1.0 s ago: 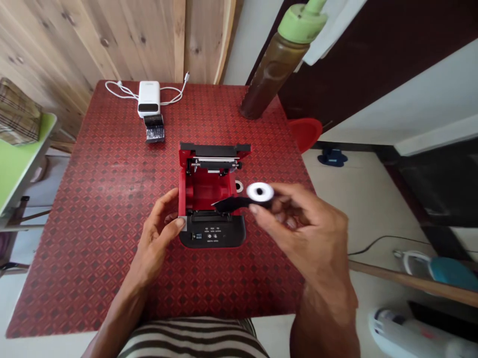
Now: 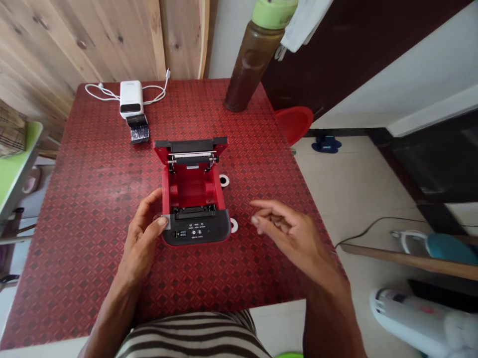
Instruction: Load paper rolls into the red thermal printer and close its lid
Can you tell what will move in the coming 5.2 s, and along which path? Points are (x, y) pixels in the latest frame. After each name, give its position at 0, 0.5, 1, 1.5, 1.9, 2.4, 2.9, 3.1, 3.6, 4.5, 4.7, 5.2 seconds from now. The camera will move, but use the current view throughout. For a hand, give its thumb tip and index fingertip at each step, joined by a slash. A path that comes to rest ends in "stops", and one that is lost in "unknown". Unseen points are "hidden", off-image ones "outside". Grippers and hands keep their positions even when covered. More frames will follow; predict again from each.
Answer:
black and red thermal printer lid: (191, 151) (191, 151) (191, 151) (191, 151) (191, 151) (191, 151) (191, 151) (191, 151) (191, 151) (191, 151) (193, 156) (192, 182)
black paper roll with wide core: (223, 181) (227, 181) (273, 188) (211, 207) (187, 193) (187, 189) (188, 193) (187, 192) (182, 194) (185, 194) (187, 196) hidden
left hand: (164, 213)/(164, 190) (164, 213)/(164, 190) (164, 214)/(164, 192) (167, 214)/(167, 192) (167, 213)/(167, 193) (166, 213)/(167, 192) (168, 213)/(167, 193) (167, 213)/(168, 193) (167, 212)/(168, 192) (149, 174)/(147, 151) (151, 156)/(163, 149) (174, 198)/(168, 177)
right hand: (249, 215)/(244, 207) (222, 187)/(222, 181) (252, 200)/(253, 187) (213, 219)/(207, 208) (196, 197)/(187, 192) (197, 192)/(190, 192) (198, 192)/(190, 194) (194, 192)/(189, 197) (193, 206)/(183, 215) (211, 209)/(197, 215) (215, 218)/(200, 220) (214, 217)/(203, 220)

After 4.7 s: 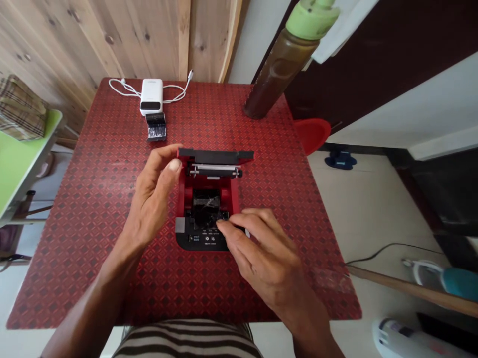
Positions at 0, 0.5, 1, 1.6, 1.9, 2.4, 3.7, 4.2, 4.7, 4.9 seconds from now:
black and red thermal printer lid: (216, 160) (210, 186) (210, 187) (210, 154) stops
black paper roll with wide core: (206, 201) hidden hidden hidden hidden hidden (196, 195) (250, 194) (246, 186) (243, 192)
left hand: (177, 156)/(186, 151) (191, 201)/(184, 178) (193, 202)/(186, 178) (183, 216)/(180, 188) (179, 218)/(176, 190) (182, 215)/(178, 187) (181, 217)/(179, 188) (179, 215)/(177, 189) (176, 213)/(176, 187) (176, 213)/(175, 187)
right hand: (231, 226)/(216, 226) (230, 225)/(218, 227) (225, 227)/(215, 221) (224, 247)/(245, 213) (222, 245)/(245, 211) (221, 245)/(249, 210) (203, 192)/(196, 196) (243, 200)/(248, 190) (234, 188)/(247, 185) (233, 196)/(243, 192)

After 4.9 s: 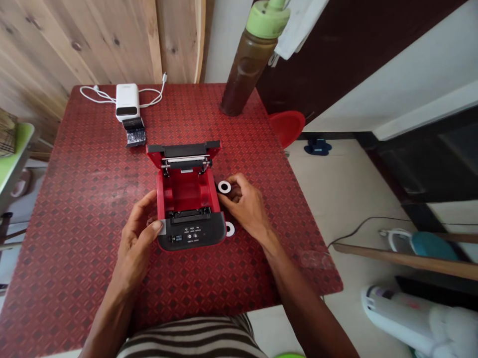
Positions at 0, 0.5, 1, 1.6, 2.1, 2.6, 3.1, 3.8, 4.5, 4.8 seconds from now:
black paper roll with narrow core: (229, 229) (229, 229) (230, 232) (201, 231) (180, 197) (182, 196) (179, 197) (179, 198) (177, 196) (182, 200)
left hand: (159, 217)/(157, 192) (161, 218)/(158, 192) (161, 217)/(158, 192) (162, 219)/(160, 194) (162, 218)/(161, 195) (162, 217)/(162, 196) (162, 218)/(162, 196) (163, 217)/(162, 196) (162, 218)/(162, 197) (149, 196)/(139, 170)
right hand: (216, 194)/(225, 188) (235, 205)/(234, 192) (223, 234)/(223, 225) (208, 242)/(199, 221) (190, 197)/(185, 202) (187, 194)/(183, 200) (182, 218)/(181, 232) (193, 210)/(184, 226) (191, 198)/(184, 209) (206, 220)/(186, 227)

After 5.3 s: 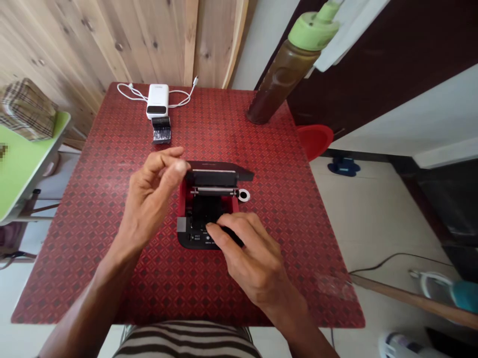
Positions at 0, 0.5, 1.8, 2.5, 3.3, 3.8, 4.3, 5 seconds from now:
black and red thermal printer lid: (218, 173) (211, 187) (215, 158) stops
black paper roll with narrow core: (208, 206) hidden hidden (206, 194) (206, 194) (205, 195) (204, 194) (271, 224)
left hand: (185, 162)/(190, 171) (189, 200)/(186, 189) (181, 220)/(181, 196) stops
right hand: (223, 229)/(207, 227) (223, 232)/(209, 231) (224, 247)/(230, 227) (225, 248)/(230, 229) (226, 189)/(225, 184) (212, 197)/(205, 197) (206, 196)/(206, 196) (259, 226)/(265, 221)

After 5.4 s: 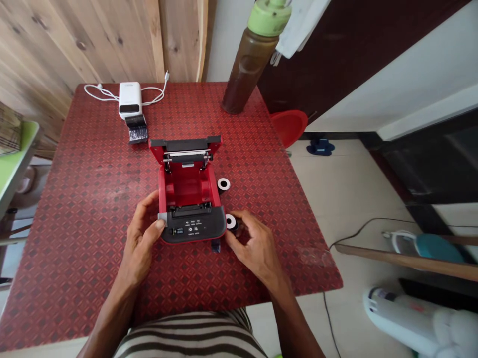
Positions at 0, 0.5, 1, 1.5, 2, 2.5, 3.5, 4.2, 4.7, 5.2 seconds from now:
black and red thermal printer lid: (186, 150) (186, 150) (186, 150) (186, 150) (186, 150) (186, 150) (186, 150) (186, 150) (187, 178) (188, 180)
black paper roll with wide core: (223, 185) (223, 185) (233, 181) (244, 206) (202, 200) (194, 194) (186, 189) (184, 190) hidden hidden
left hand: (161, 217)/(160, 192) (160, 216)/(160, 192) (162, 216)/(161, 193) (164, 216)/(162, 193) (165, 216)/(164, 193) (165, 216)/(165, 195) (164, 216)/(164, 195) (148, 169)/(146, 146) (172, 194)/(159, 172) (172, 198)/(164, 175)
right hand: (227, 227)/(225, 221) (241, 219)/(239, 205) (224, 188)/(225, 183) (249, 235)/(218, 210) (196, 213)/(197, 198) (194, 197)/(187, 191) (192, 186)/(177, 186) (196, 204)/(187, 215) (208, 217)/(191, 222) (204, 213)/(194, 217)

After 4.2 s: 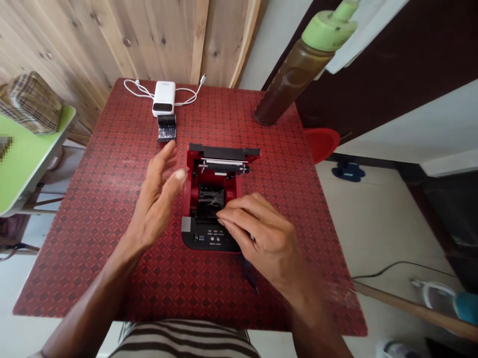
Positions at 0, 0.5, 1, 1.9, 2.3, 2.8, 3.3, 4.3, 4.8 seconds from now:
black and red thermal printer lid: (223, 156) (216, 185) (216, 188) (227, 158) stops
black paper roll with wide core: (211, 197) hidden hidden hidden hidden (214, 199) (214, 199) (207, 190) (307, 187)
left hand: (184, 171)/(181, 147) (200, 199)/(188, 175) (197, 203)/(190, 178) (188, 218)/(185, 188) (188, 216)/(186, 189) (188, 216)/(188, 187) (188, 219)/(188, 189) stops
right hand: (223, 214)/(213, 223) (232, 230)/(216, 232) (229, 225)/(218, 227) (254, 236)/(249, 224) (254, 237)/(249, 226) (251, 237)/(256, 218) (233, 204)/(215, 201) (210, 190)/(204, 192) (286, 185)/(302, 177)

